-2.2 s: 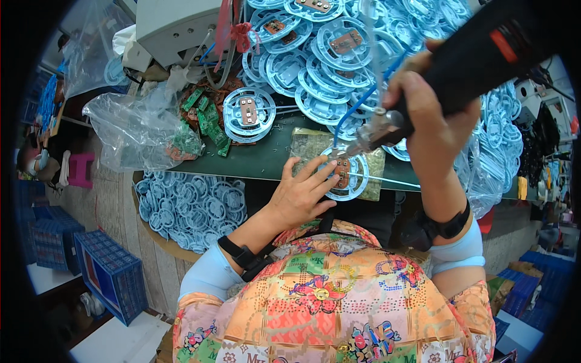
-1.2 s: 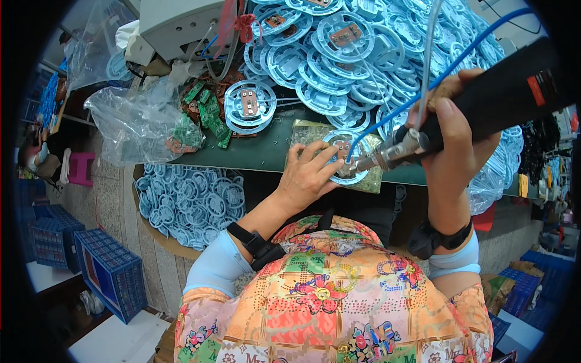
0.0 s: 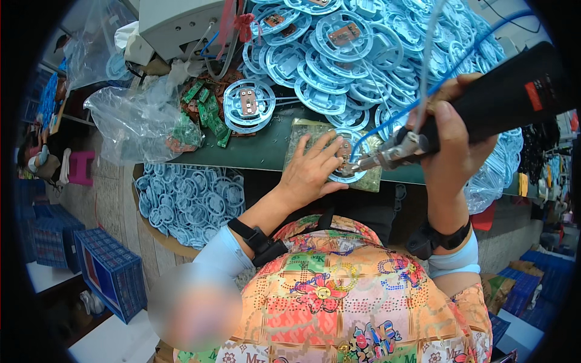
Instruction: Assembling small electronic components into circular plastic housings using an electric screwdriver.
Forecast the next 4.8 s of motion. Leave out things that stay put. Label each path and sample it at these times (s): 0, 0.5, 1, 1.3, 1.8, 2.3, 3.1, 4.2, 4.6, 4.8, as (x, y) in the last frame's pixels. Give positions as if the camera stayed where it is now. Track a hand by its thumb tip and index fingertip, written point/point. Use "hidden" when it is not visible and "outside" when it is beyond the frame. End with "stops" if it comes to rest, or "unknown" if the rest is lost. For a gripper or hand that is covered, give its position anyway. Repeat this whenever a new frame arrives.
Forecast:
black electric screwdriver: (481, 109) (465, 56) (483, 53) stops
blue round housing with circuit board and antenna: (345, 157) (344, 164) (339, 169) (338, 170) (332, 173) (339, 168) (343, 165) (347, 171) stops
blue steering-wheel-shaped cover: hidden (407, 129) (407, 129) (421, 136) (355, 158) (355, 157) (358, 154) (345, 165) stops
left hand: (341, 187)/(344, 158) (334, 186)/(334, 160) (324, 172)/(318, 140) (323, 171)/(316, 151) (319, 164)/(320, 155) (322, 163)/(324, 155) (324, 163)/(323, 152) (327, 164)/(335, 154) stops
right hand: (438, 103)/(453, 66) (445, 43)/(459, 39) (405, 157)/(408, 139) (434, 156)/(434, 146) (375, 167)/(380, 156) (359, 196)/(354, 138) (352, 192)/(363, 131) (350, 196)/(346, 145) stops

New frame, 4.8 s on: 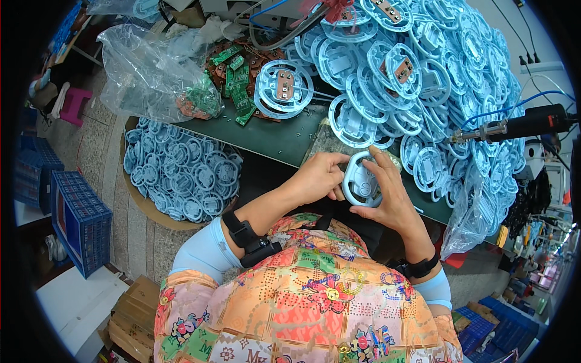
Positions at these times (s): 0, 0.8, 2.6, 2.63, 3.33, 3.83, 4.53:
black electric screwdriver: (519, 126) (519, 126) (499, 112) (499, 113) (508, 121) (488, 95) (514, 150)
blue round housing with circuit board and antenna: (360, 184) (381, 173) (361, 176) (361, 176) (360, 174) stops
blue steering-wheel-shaped cover: (364, 180) (380, 185) (361, 178) (361, 179) (360, 177) stops
left hand: (341, 174)/(352, 161) (352, 178)/(362, 166) (345, 197)/(354, 141) (345, 197)/(354, 141) (344, 196)/(350, 130) (347, 196)/(356, 132) (343, 201)/(357, 157)
right hand: (357, 210)/(366, 162) (517, 163)/(526, 154) (493, 96)/(496, 77) (492, 95)/(495, 77) (498, 103)/(501, 67) (457, 86)/(466, 64) (507, 132)/(514, 111)

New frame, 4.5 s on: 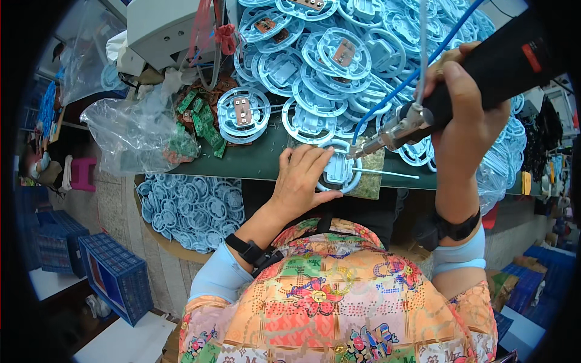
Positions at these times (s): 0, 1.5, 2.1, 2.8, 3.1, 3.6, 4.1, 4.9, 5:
black electric screwdriver: (472, 86) (472, 125) (459, 106) (490, 101) (494, 97) (486, 119) (467, 60) (477, 41) (477, 41)
blue round housing with circuit board and antenna: (338, 167) (343, 158) (338, 156) (331, 152) (333, 154) (334, 154) (335, 158) (314, 171) (314, 171)
blue steering-wheel-shaped cover: (338, 170) (343, 161) (338, 159) (331, 155) (333, 156) (334, 157) (335, 161) (322, 170) (323, 169)
left hand: (334, 196)/(331, 151) (339, 186)/(331, 142) (335, 184)/(331, 141) (349, 180)/(359, 165) (351, 178)/(362, 162) (353, 177)/(362, 165) (330, 186)/(333, 160) (311, 191)/(304, 160) (312, 190)/(305, 159)
right hand: (455, 68)/(460, 40) (429, 126)/(439, 61) (402, 112)/(416, 59) (478, 83)/(482, 56) (484, 79)/(487, 52) (470, 98)/(477, 83) (451, 40)/(462, 37) (377, 168)/(381, 165) (346, 184)/(356, 179)

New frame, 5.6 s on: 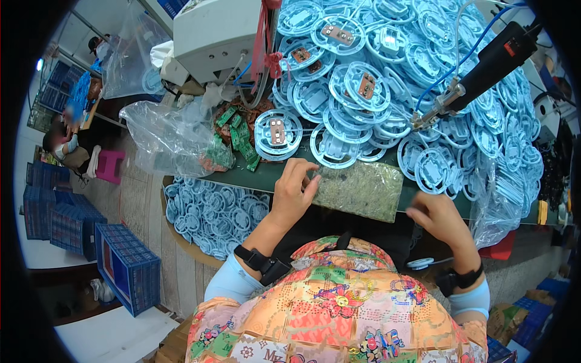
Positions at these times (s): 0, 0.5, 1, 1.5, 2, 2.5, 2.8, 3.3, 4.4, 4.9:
blue round housing with circuit board and antenna: (367, 86) (364, 79) (340, 188) (360, 181) (360, 182) (360, 181) (361, 182) (361, 181) (359, 186) (346, 195)
blue steering-wheel-shaped cover: hidden hidden hidden hidden hidden hidden hidden hidden (458, 150) (368, 193)
left hand: (317, 179)/(315, 169) (304, 189)/(300, 181) (326, 182)/(325, 166) (345, 191)/(337, 159) (339, 191)/(328, 162) (341, 194)/(330, 162) (341, 194)/(330, 163) (341, 193)/(330, 163) (342, 198)/(336, 175) (340, 195)/(342, 180)
right hand: (409, 214)/(419, 209) (385, 104)/(380, 92) (371, 217)/(366, 203) (485, 149)/(491, 138) (478, 115)/(488, 101) (473, 116)/(482, 97) (474, 124)/(490, 101) (441, 197)/(459, 163) (462, 180)/(466, 171) (393, 204)/(395, 181)

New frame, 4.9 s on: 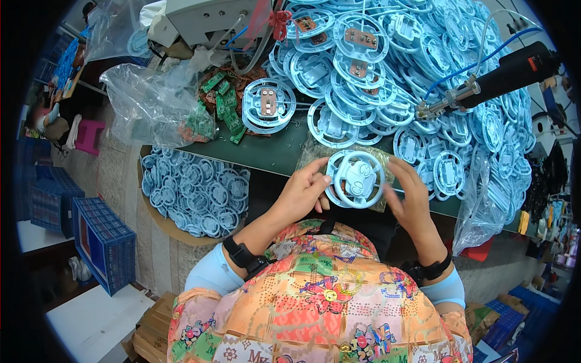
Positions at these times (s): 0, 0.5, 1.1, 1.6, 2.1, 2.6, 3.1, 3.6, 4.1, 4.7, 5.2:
black electric screwdriver: (497, 82) (497, 82) (497, 82) (497, 82) (497, 82) (497, 82) (497, 82) (497, 82) (497, 82) (497, 82) (517, 107)
blue round housing with circuit board and antenna: (338, 179) (349, 183) (350, 184) (353, 183) (353, 183) (355, 184) (355, 183) (355, 183) (350, 186) (369, 160) (351, 177)
blue steering-wheel-shaped cover: (360, 179) (352, 178) (352, 179) (356, 178) (356, 178) (357, 179) (358, 178) (357, 179) (353, 183) (371, 169) (351, 180)
left hand: (329, 177)/(332, 162) (330, 174)/(339, 160) (331, 175)/(342, 161) (333, 175)/(343, 161) (331, 178)/(341, 161) (331, 179)/(340, 160) (332, 179)/(342, 161) (337, 176)/(344, 161) (341, 181)/(339, 168) (345, 172)/(347, 156) (329, 180)/(335, 168)
right hand: (384, 192)/(390, 169) (351, 208)/(355, 154) (352, 209)/(352, 159) (354, 208)/(355, 159) stops

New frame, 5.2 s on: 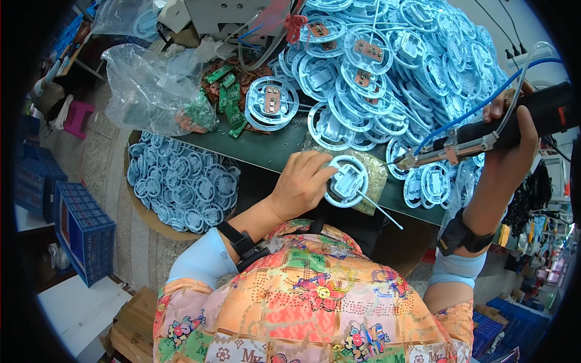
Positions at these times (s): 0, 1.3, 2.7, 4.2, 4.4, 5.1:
black electric screwdriver: (508, 129) (487, 120) (479, 122) (447, 111) (451, 114) (485, 152)
left hand: (324, 182)/(332, 170) (338, 205)/(340, 158) (335, 207)/(344, 147) (340, 199)/(335, 137) (338, 201)/(335, 139) (332, 212)/(347, 166)
right hand: (521, 106)/(512, 74) (496, 94)/(493, 70) (489, 94)/(489, 73) (443, 93)/(443, 67) (462, 89)/(461, 63) (491, 130)/(495, 108)

